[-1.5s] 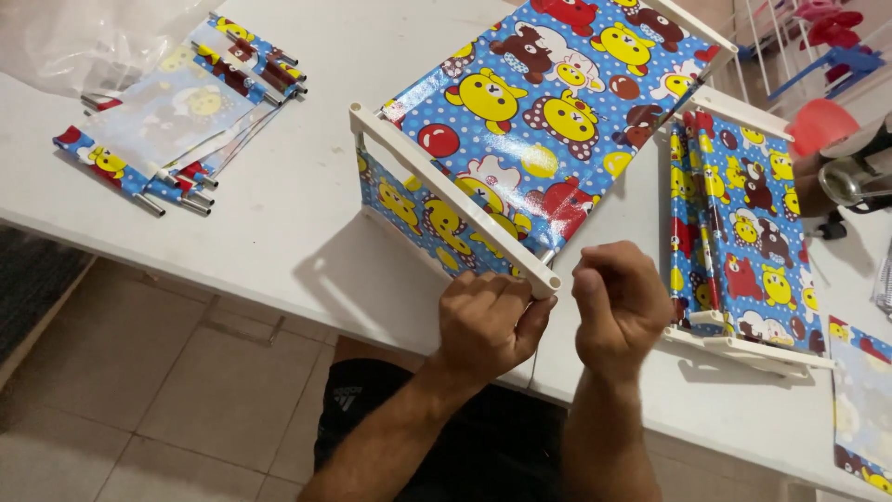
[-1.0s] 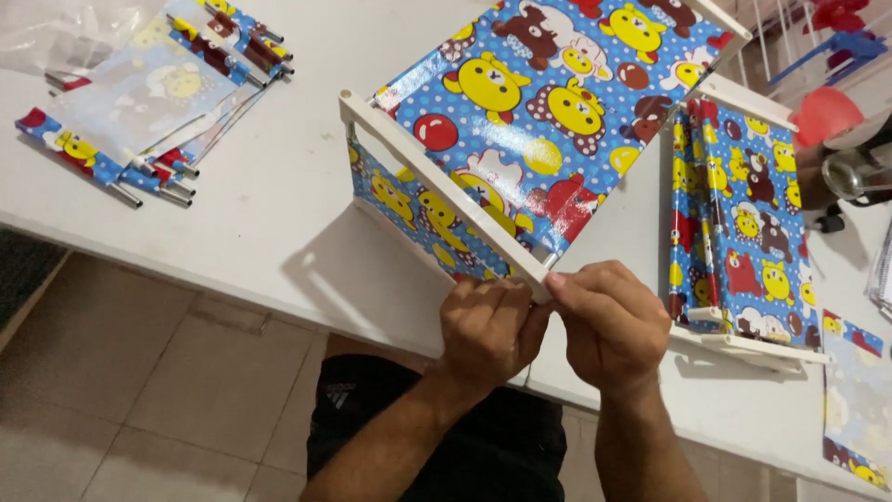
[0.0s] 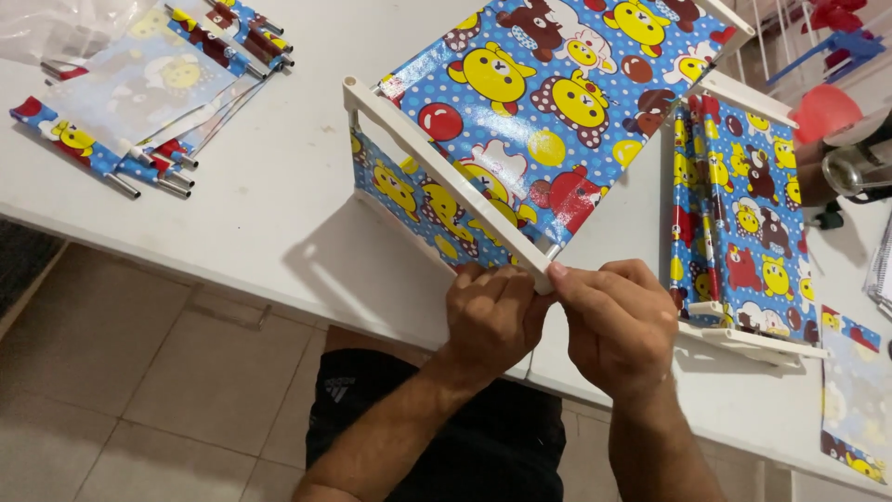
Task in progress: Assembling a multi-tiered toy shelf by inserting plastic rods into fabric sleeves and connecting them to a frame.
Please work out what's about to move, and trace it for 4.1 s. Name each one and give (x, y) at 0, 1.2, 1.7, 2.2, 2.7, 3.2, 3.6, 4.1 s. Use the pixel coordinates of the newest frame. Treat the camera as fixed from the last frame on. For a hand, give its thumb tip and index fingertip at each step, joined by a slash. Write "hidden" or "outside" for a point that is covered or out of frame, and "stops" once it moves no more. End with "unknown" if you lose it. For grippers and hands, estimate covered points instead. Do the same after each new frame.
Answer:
cartoon-print fabric shelf with white frame: (523, 128) (489, 104) (540, 169) (557, 175) (680, 181) (657, 168) (640, 170) (673, 165)
left hand: (560, 287)/(535, 291) (264, 92)/(296, 93) (301, 229)/(306, 161) (487, 392)/(489, 357) (468, 230)/(566, 184) (498, 217)/(574, 198) (523, 172)/(632, 188) (594, 191)/(662, 136)
right hand: (559, 280)/(542, 281) (671, 138)/(686, 98) (703, 267)/(719, 227) (660, 151)/(678, 115) (817, 417)/(741, 229) (820, 372)/(638, 274) (691, 304)/(639, 209) (801, 348)/(632, 213)

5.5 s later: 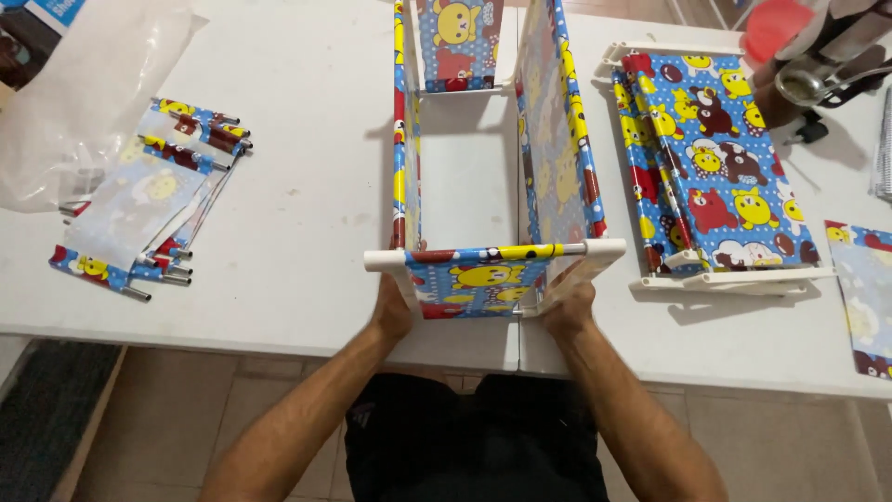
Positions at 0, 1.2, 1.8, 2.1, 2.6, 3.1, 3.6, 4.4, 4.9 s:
cartoon-print fabric shelf with white frame: (485, 160) (507, 158) (473, 173) (466, 166) (473, 150) (480, 167) (481, 150) (470, 94) (429, 120)
left hand: (407, 268)/(417, 226) (318, 77)/outside (343, 158)/(408, 95) (246, 196)/(380, 109) (337, 178)/(437, 101) (394, 264)/(397, 240) (404, 260)/(437, 241) (424, 270)/(428, 261) (451, 321)/(438, 273)
right hand: (578, 254)/(569, 222) (690, 60)/outside (642, 165)/(572, 76) (711, 273)/(562, 128) (703, 289)/(553, 119) (588, 251)/(553, 231) (612, 236)/(564, 218) (593, 143)/(596, 90) (557, 89)/(548, 70)

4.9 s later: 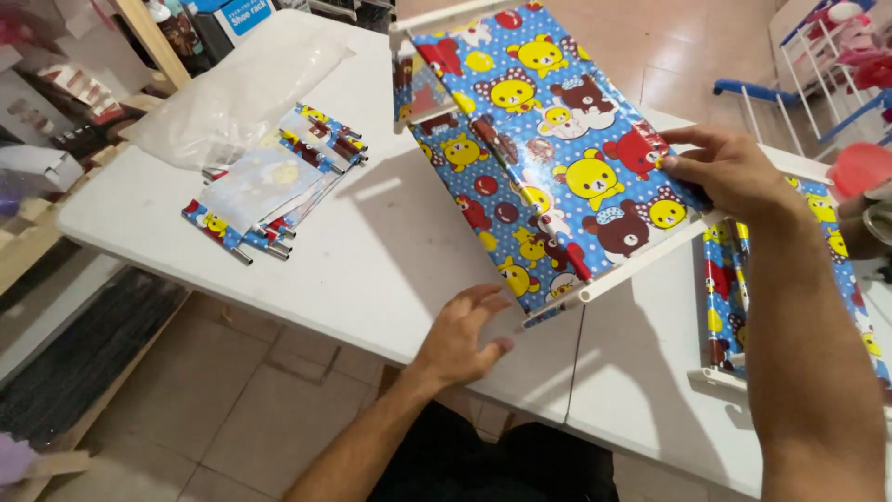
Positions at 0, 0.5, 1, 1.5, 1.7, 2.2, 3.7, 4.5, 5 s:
cartoon-print fabric shelf with white frame: (544, 160) (547, 131) (559, 121) (541, 103) (545, 103) (534, 95) (560, 177) stops
small fabric side panel with rods: (261, 188) (261, 188) (261, 188) (261, 188) (261, 188) (261, 188) (265, 183) (209, 118) outside
left hand: (511, 343)/(508, 297) (514, 272)/(508, 264) (565, 257)/(557, 237) (607, 233)/(606, 212) (606, 229)/(611, 208) (615, 207)/(601, 201) (234, 214)/(192, 204) (166, 114)/(166, 131) outside
right hand: (664, 160)/(656, 143) (701, 177)/(737, 166) (560, 265)/(582, 227) (581, 252)/(608, 200) (590, 240)/(626, 202) (605, 248)/(643, 216) unknown

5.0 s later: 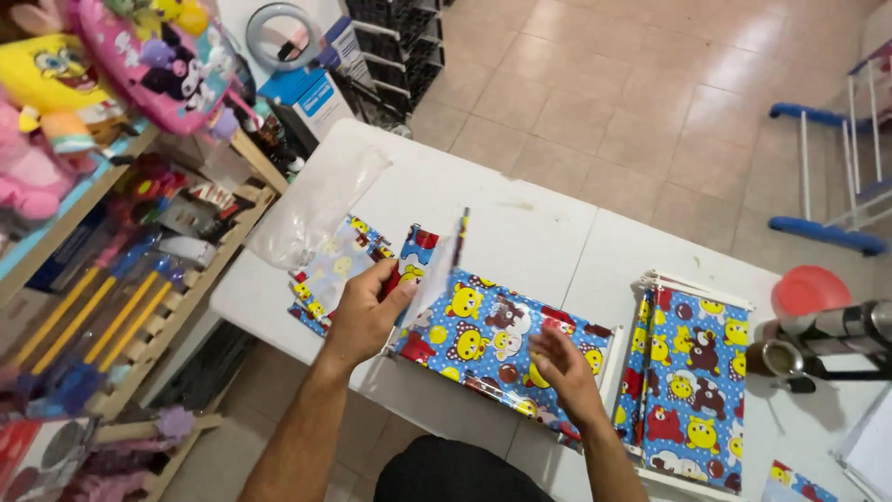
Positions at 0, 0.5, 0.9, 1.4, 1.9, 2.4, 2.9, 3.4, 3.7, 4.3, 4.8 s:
small fabric side panel with rods: (435, 272) (558, 391) (546, 482) (668, 381) (664, 386) (652, 386) (626, 388) (613, 386) stops
left hand: (414, 283)/(411, 293) (493, 352)/(505, 290) (488, 430)/(498, 384) (645, 309)/(697, 272) (652, 322)/(671, 312) (641, 328)/(660, 320) (626, 328)/(633, 318) (630, 329)/(638, 321) (635, 330)/(641, 323) (633, 334)/(640, 327) (625, 336)/(634, 331)
right hand: (535, 359)/(544, 326) (624, 433)/(648, 378) outside/(635, 490) (671, 468)/(762, 482) (665, 466)/(741, 473) (650, 458)/(720, 462) (638, 456)/(640, 470) (610, 450)/(613, 462) (593, 451)/(598, 460) (596, 454)/(599, 471) (592, 452)/(596, 463)

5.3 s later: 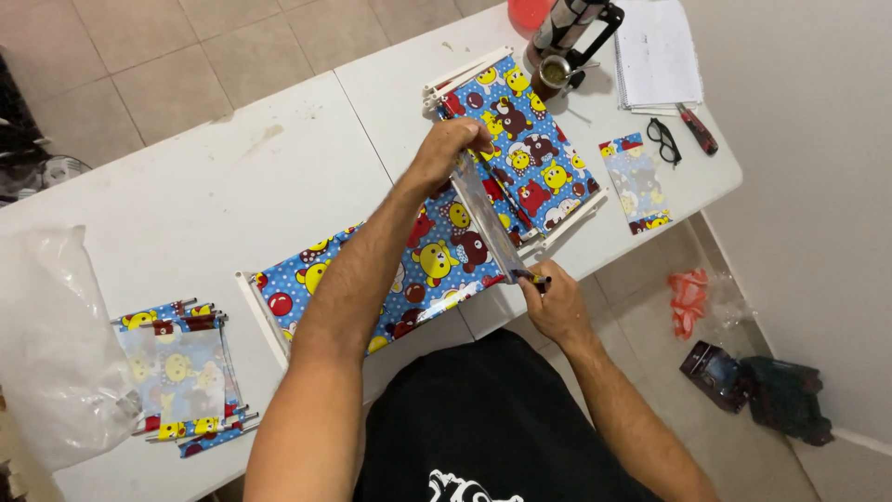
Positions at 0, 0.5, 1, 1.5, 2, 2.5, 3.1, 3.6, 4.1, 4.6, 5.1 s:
cartoon-print fabric shelf with white frame: (397, 276) (397, 276) (397, 276) (397, 276) (397, 276) (397, 276) (397, 276) (397, 276) (395, 276) (387, 240) (310, 228)
small fabric side panel with rods: (491, 220) (488, 220) (492, 210) (500, 221) (500, 221) (500, 221) (500, 221) (500, 221) (500, 221) (452, 147) (246, 120)
small fabric side panel with rods: (181, 374) (181, 374) (181, 374) (181, 374) (181, 374) (166, 378) (192, 402) (248, 400) (358, 345) (378, 305) (347, 283)
left hand: (474, 128)/(493, 137) (476, 128)/(490, 125) (469, 121)/(473, 138) (424, 185)/(393, 152) (312, 427)/(304, 421) (186, 421)/(184, 437) (226, 407)/(226, 404) (210, 395)/(224, 381) (293, 341)/(298, 333) (292, 293)/(278, 281) (309, 322)/(284, 289)
right hand: (521, 278)/(529, 277) (519, 276)/(529, 277) (523, 268)/(527, 268) (560, 273)/(556, 247) (512, 324)/(491, 296) (431, 405)/(419, 388) (240, 444)/(205, 419) (246, 427)/(232, 414) (379, 363)/(386, 362) (400, 306)/(401, 303) (386, 275)/(382, 263)

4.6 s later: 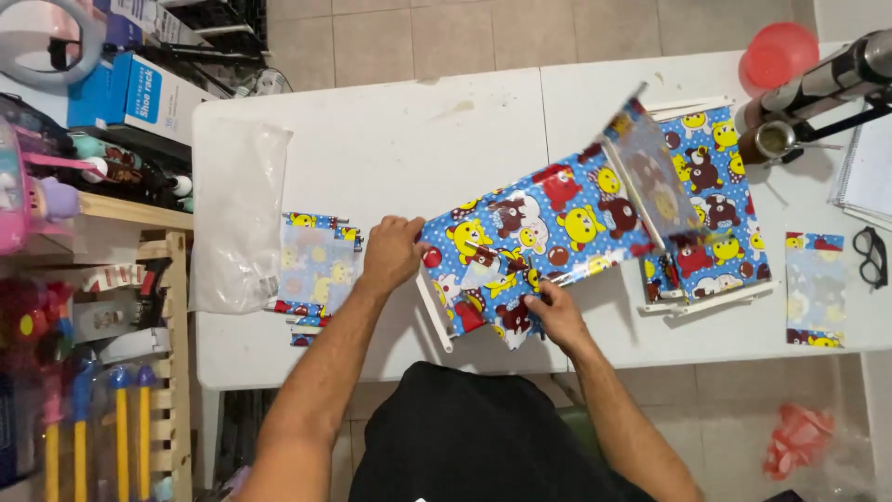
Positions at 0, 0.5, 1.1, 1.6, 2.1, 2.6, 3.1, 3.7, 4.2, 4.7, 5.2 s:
cartoon-print fabric shelf with white frame: (537, 234) (487, 196) (455, 234) stops
small fabric side panel with rods: (652, 170) (497, 81) (436, 149) stops
small fabric side panel with rods: (502, 290) (486, 259) (506, 280) (476, 308) (470, 307) (464, 313) (456, 320) (455, 325) (461, 327) stops
left hand: (429, 247)/(421, 232) (440, 278)/(434, 241) (435, 261)/(433, 247) (403, 285)/(406, 251) (404, 289)/(405, 264) (398, 308)/(394, 296) (392, 315)/(386, 312) (388, 316)/(388, 314) (391, 317)/(395, 318) (395, 313)/(402, 314) (399, 333)/(392, 291)
right hand: (522, 300)/(522, 298) (527, 266)/(526, 253) (569, 305)/(576, 298) (541, 330)/(567, 279) (538, 328)/(555, 294) (536, 331)/(547, 314) (531, 335)/(531, 329) (536, 340)/(538, 340) (544, 339)/(540, 341) (544, 337)/(538, 339) (527, 355)/(548, 330)

